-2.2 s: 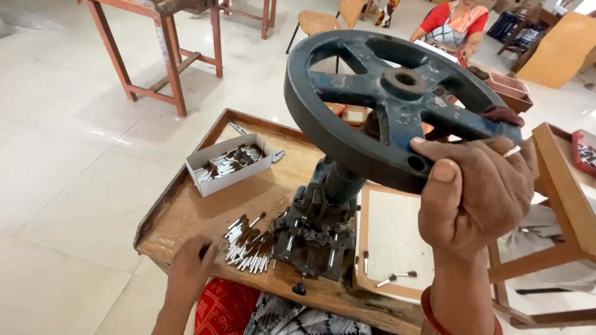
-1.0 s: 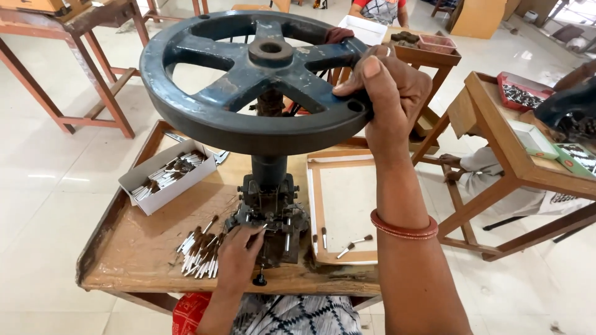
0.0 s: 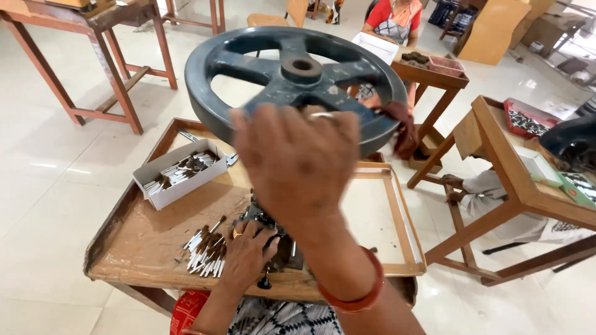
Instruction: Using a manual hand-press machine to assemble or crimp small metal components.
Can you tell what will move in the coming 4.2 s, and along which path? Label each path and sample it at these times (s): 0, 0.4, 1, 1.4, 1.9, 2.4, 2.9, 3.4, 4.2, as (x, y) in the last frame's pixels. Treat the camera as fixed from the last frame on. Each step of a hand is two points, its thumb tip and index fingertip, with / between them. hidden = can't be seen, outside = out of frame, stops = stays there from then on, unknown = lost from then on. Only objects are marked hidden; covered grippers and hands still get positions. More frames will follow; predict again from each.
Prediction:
blue press handwheel: (300, 73) (289, 70) (284, 67) (296, 69) (296, 68) (299, 67) (293, 68) stops
small brush with metal ferrule: hidden hidden (188, 238) (260, 239) hidden hidden hidden hidden hidden
left hand: (276, 242)/(273, 233) (278, 242)/(289, 233) (184, 242)/(182, 244) (256, 246)/(253, 242) (281, 257)/(268, 227) (279, 256)/(272, 234) (277, 241)/(270, 228) (216, 244)/(214, 243) (193, 251)/(190, 247)
right hand: (234, 110)/(265, 144) (383, 97)/(353, 113) (369, 104)/(348, 115) (402, 90)/(368, 102) (392, 96)/(360, 114) (391, 96)/(362, 115) (353, 127)/(332, 128) (382, 110)/(356, 116) (394, 92)/(362, 112)

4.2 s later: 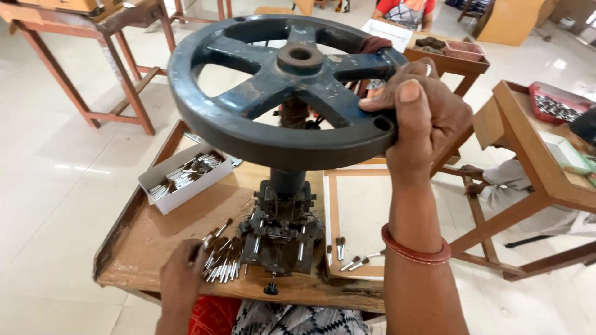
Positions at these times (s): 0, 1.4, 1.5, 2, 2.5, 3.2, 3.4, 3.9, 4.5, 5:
small brush with metal ferrule: hidden hidden hidden (200, 243) (280, 230) hidden hidden hidden hidden hidden
left hand: (204, 249)/(201, 246) (288, 243)/(302, 233) (327, 264)/(339, 243) (195, 247)/(196, 245) (284, 236)/(278, 233) (289, 247)/(284, 237) (288, 242)/(278, 229) (246, 236)/(241, 241) (271, 244)/(267, 240) (289, 261)/(279, 230)
right hand: (411, 83)/(375, 106) (403, 99)/(371, 114) (417, 96)/(380, 109) (403, 104)/(377, 108) (424, 86)/(384, 105) (209, 112)/(242, 128) (309, 133)/(298, 128) (410, 107)/(377, 114) (421, 96)/(384, 109) (421, 95)/(383, 111)

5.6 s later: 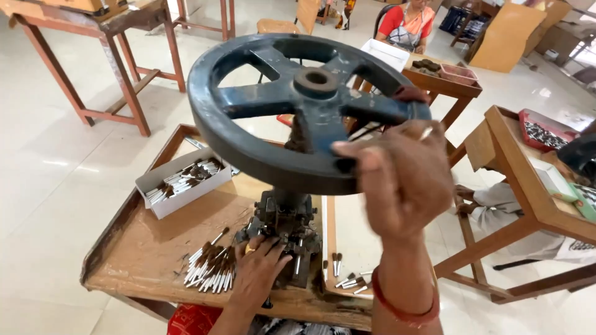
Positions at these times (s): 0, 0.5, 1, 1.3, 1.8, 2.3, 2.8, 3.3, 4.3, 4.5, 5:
blue press handwheel: (315, 85) (309, 85) (310, 86) (316, 80) (320, 87) (318, 84) (305, 89) (311, 86) (316, 85) (319, 83) (311, 96)
small brush with metal ferrule: hidden hidden (201, 257) (259, 247) hidden hidden hidden hidden hidden hidden hidden
left hand: (287, 258)/(282, 245) (219, 252)/(216, 251) (193, 262)/(193, 262) (255, 254)/(251, 248) (290, 265)/(276, 240) (287, 268)/(280, 247) (285, 255)/(278, 246) (302, 265)/(289, 273) (289, 255)/(274, 244) (291, 272)/(280, 244) (283, 264)/(283, 248)
right hand: (377, 148)/(353, 155) (425, 133)/(391, 134) (415, 133)/(382, 137) (417, 127)/(381, 129) (407, 130)/(372, 136) (399, 125)/(369, 138) (298, 161)/(297, 153) (428, 134)/(390, 138) (421, 122)/(387, 131) (427, 125)/(391, 133) (241, 156)/(258, 152)

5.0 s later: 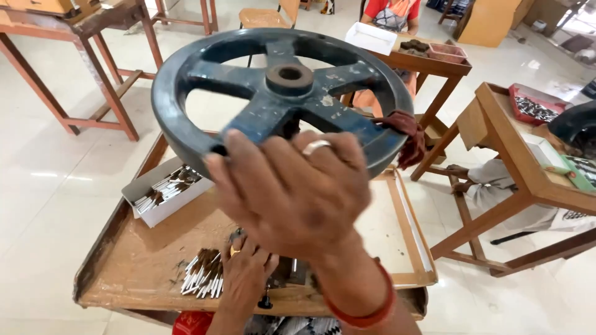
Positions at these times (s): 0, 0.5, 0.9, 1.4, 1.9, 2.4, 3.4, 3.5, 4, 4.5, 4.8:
blue press handwheel: (289, 81) (288, 73) (289, 74) (295, 70) (293, 69) (282, 73) (288, 74) (285, 68) (288, 70) (297, 71) (273, 77)
small brush with metal ferrule: hidden hidden (191, 258) (273, 236) hidden hidden hidden hidden hidden hidden hidden
small brush with metal ferrule: hidden hidden hidden (184, 254) (184, 254) (184, 254) (167, 260) (172, 255) (267, 237) hidden hidden
left hand: (277, 256)/(277, 240) (328, 281)/(324, 277) (182, 264)/(183, 262) (275, 247)/(271, 242) (280, 265)/(272, 239) (278, 259)/(274, 241) (179, 268)/(175, 268) (177, 260)/(175, 261) (275, 246)/(268, 244) (283, 267)/(275, 241) (276, 260)/(274, 244)
right hand: (213, 152)/(234, 146) (412, 120)/(370, 125) (410, 124)/(376, 129) (411, 121)/(373, 124) (401, 119)/(362, 122) (240, 137)/(264, 155) (373, 149)/(372, 132) (401, 123)/(366, 124) (400, 124)/(365, 122) (398, 125)/(362, 131) (177, 143)/(208, 144)

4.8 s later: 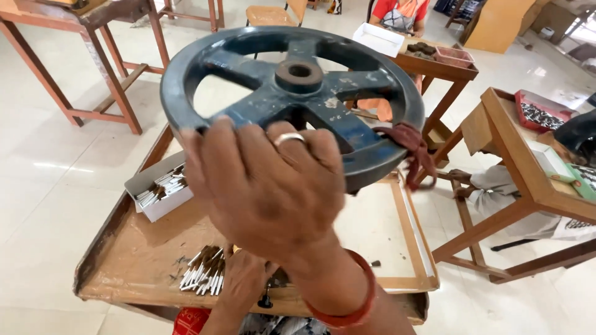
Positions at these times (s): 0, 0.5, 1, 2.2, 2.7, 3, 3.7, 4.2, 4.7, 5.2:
blue press handwheel: (298, 78) (312, 71) hidden (304, 69) (312, 75) (309, 72) (312, 72) (305, 78) (298, 77) (298, 77)
small brush with metal ferrule: hidden hidden hidden hidden (199, 215) (264, 246) hidden hidden hidden hidden
pile of small brushes: (204, 271) (204, 271) (195, 269) (196, 261) (190, 258) stops
left hand: (278, 261)/(276, 244) (330, 286)/(337, 270) (235, 283)/(210, 239) (184, 232)/(189, 220) (193, 226)/(191, 220) (259, 254)/(257, 248) (280, 272)/(271, 241) (271, 258)/(272, 238) (317, 278)/(324, 263) (140, 250)/(138, 251)
right hand: (200, 139)/(229, 142) (441, 123)/(398, 131) unknown

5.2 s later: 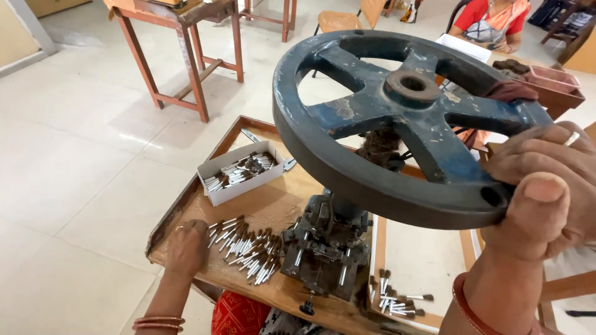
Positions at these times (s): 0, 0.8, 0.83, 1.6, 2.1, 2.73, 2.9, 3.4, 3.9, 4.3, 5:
blue press handwheel: (411, 91) (435, 91) (434, 91) (418, 93) (406, 97) (424, 90) (434, 92) (439, 94) (415, 97) (408, 94) (418, 93)
small brush with metal ferrule: hidden hidden hidden hidden hidden (310, 252) (326, 252) hidden hidden hidden hidden
left hand: (207, 230)/(205, 230) (335, 279)/(325, 242) (335, 281)/(325, 244) (330, 270)/(329, 250) (313, 267)/(316, 268) (301, 257)/(299, 251) (326, 258)/(320, 252) (333, 281)/(327, 250) (332, 276)/(332, 254) (348, 279)/(357, 267) (253, 232)/(263, 226)
right hand: (521, 181)/(490, 175) outside/(520, 169) outside/(521, 170) (396, 185)/(416, 199) (522, 206)/(509, 170) (586, 177)/(511, 178) (595, 178)/(510, 178) (587, 177)/(510, 180) (302, 143)/(348, 193) (566, 166)/(495, 173) (560, 193)/(484, 180)

